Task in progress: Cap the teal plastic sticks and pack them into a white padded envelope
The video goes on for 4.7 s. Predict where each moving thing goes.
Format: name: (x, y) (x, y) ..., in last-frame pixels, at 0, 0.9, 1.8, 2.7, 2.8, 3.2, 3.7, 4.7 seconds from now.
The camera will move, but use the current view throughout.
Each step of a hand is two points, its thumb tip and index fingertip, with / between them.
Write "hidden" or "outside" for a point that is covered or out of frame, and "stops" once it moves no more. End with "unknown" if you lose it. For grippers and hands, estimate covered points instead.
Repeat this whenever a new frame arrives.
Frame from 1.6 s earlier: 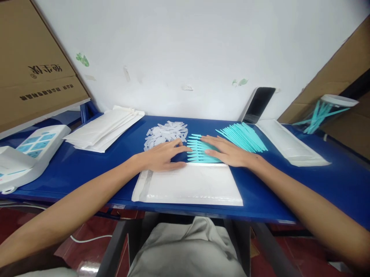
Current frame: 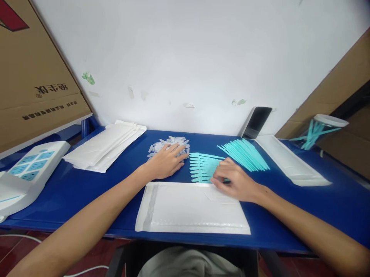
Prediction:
white padded envelope: (193, 207) hidden (205, 229) stops
teal plastic stick: (207, 180) (207, 180) (207, 180) (211, 182) (211, 181) (217, 172) (215, 166) (215, 168)
translucent plastic cap: hidden hidden hidden hidden hidden (188, 158) (191, 157) (196, 168)
left hand: (183, 163)/(188, 155) (178, 164)/(182, 159) (179, 165)/(186, 165) (182, 166)/(185, 164) (181, 166)/(183, 165) (186, 161)/(190, 158) (192, 160)/(194, 158) (196, 169)/(182, 177)

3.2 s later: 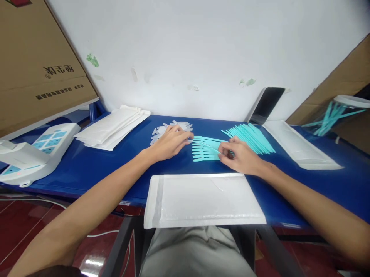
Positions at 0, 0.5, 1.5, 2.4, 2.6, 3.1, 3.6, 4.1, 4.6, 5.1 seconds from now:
teal plastic stick: (218, 151) (216, 145) (215, 147) (213, 154) (212, 154) (214, 153) (211, 154) (208, 156) (210, 155) (210, 167)
translucent plastic cap: (190, 139) (193, 136) (198, 146) (202, 151) (201, 151) (202, 153) (204, 155) (205, 156) (201, 154) (199, 166)
left hand: (188, 142)/(192, 139) (193, 138)/(195, 137) (197, 146)/(183, 154) (202, 152)/(187, 158) (202, 152)/(187, 156) (202, 156)/(188, 157) (204, 160)/(189, 161) (208, 162)/(193, 162) (194, 149)/(190, 146) (179, 137)/(181, 139)
right hand: (218, 155)/(224, 158) (219, 147)/(213, 146) (216, 149)/(212, 152) (212, 157)/(210, 159) (212, 156)/(211, 159) (215, 153)/(218, 160) (213, 157)/(216, 164) (209, 160)/(212, 165) (209, 158)/(207, 163) (208, 165)/(203, 165)

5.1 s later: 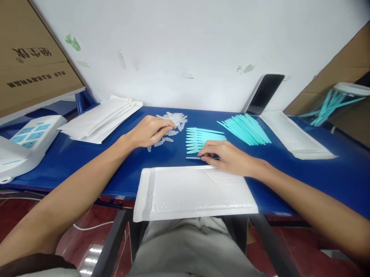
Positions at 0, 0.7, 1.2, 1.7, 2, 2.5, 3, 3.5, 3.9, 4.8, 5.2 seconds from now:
teal plastic stick: (198, 152) (198, 152) (208, 146) (210, 133) (210, 133) (210, 134) (209, 137) (206, 140) (206, 154) stops
translucent plastic cap: hidden (170, 139) (178, 137) (189, 133) (191, 133) (191, 137) (192, 139) (198, 142) (194, 156) stops
left hand: (171, 129)/(174, 131) (169, 138)/(172, 136) (177, 135)/(177, 137) (192, 133)/(188, 130) (193, 134)/(188, 132) (193, 138)/(192, 138) (192, 141)/(188, 144) (197, 145)/(193, 147) (191, 157)/(185, 151) (194, 158)/(185, 159) (193, 157)/(185, 157)
right hand: (202, 157)/(197, 158) (206, 153)/(209, 155) (211, 147)/(213, 149) (212, 138)/(207, 137) (212, 139)/(206, 138) (213, 138)/(207, 136) (211, 139)/(206, 142) (206, 144)/(200, 144) (204, 156)/(202, 157) (205, 158)/(204, 161) (205, 160)/(205, 163)

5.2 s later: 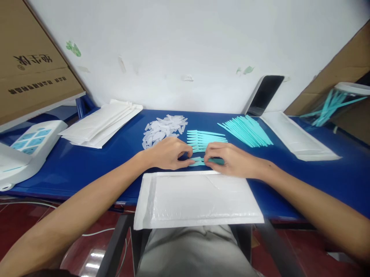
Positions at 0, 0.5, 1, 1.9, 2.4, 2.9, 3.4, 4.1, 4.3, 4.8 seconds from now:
teal plastic stick: (202, 150) (202, 150) (206, 150) (210, 141) (208, 140) (209, 140) (206, 143) (207, 150) (205, 154) (205, 155)
translucent plastic cap: hidden hidden (179, 141) (180, 143) (187, 139) (190, 139) (197, 142) (194, 152) (194, 156) (193, 156)
left hand: (194, 161)/(186, 160) (171, 136)/(171, 134) (177, 142)/(179, 142) (179, 144)/(174, 144) (187, 141)/(189, 139) (191, 141)/(190, 141) (195, 141)/(194, 146) (176, 134)/(176, 132) (175, 138)/(175, 134) (173, 137)/(175, 138)
right hand: (207, 163)/(206, 166) (208, 153)/(208, 154) (211, 151)/(211, 152) (215, 143)/(215, 145) (213, 144)/(209, 142) (214, 142)/(211, 141) (210, 145)/(203, 144) (209, 152)/(207, 152) (208, 154)/(206, 155) (208, 154)/(205, 155)

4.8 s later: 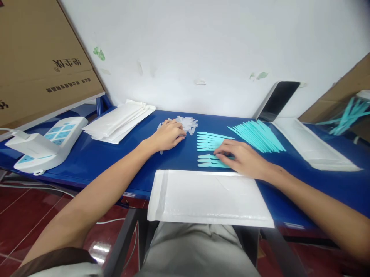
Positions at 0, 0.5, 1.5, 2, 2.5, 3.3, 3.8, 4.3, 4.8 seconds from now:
teal plastic stick: (209, 149) (214, 150) (219, 139) (219, 141) (219, 141) (220, 141) (217, 141) (216, 147) (217, 151)
translucent plastic cap: hidden (189, 127) (183, 120) (197, 131) (200, 135) (201, 137) (208, 140) (207, 145) (204, 152)
left hand: (183, 137)/(185, 138) (188, 128)/(190, 128) (184, 120)/(179, 133) (195, 133)/(199, 133) (200, 137)/(201, 135) (200, 138)/(200, 138) (206, 140)/(205, 143) (202, 142)/(205, 141) (179, 122)/(176, 129)
right hand: (218, 155)/(214, 156) (221, 150)/(219, 151) (227, 141)/(219, 141) (223, 144)/(218, 143) (225, 143)/(221, 142) (226, 142)/(221, 141) (223, 145)/(214, 142) (218, 149)/(211, 147) (223, 151)/(217, 152)

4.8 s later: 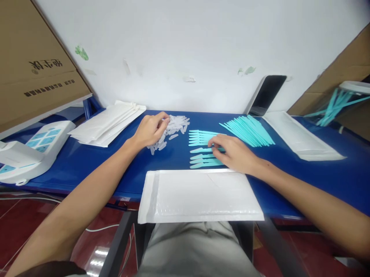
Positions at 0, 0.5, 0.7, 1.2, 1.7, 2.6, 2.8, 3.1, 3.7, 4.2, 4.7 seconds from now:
teal plastic stick: (202, 144) (202, 144) (202, 144) (202, 144) (208, 146) (208, 133) (208, 132) (208, 133) (208, 136) (208, 149) (208, 149)
translucent plastic cap: hidden hidden hidden (175, 136) (179, 132) (188, 133) (189, 130) (191, 134) (197, 137) (196, 150) (196, 150)
left hand: (169, 122)/(167, 129) (176, 135)/(178, 131) (175, 135)/(176, 135) (175, 136)/(176, 137) (178, 134)/(183, 133) (187, 134)/(185, 132) (187, 133)/(187, 129) (188, 136)/(189, 135) (194, 139)/(197, 139) (172, 127)/(163, 135) (180, 137)/(181, 133)
right hand: (215, 149)/(209, 150) (213, 149)/(207, 151) (212, 151)/(205, 153) (215, 145)/(209, 145) (214, 145)/(212, 146) (219, 137)/(216, 139) (220, 137)/(214, 136) (219, 137)/(211, 135) (214, 140)/(207, 139) (213, 147)/(206, 149) (213, 148)/(206, 149)

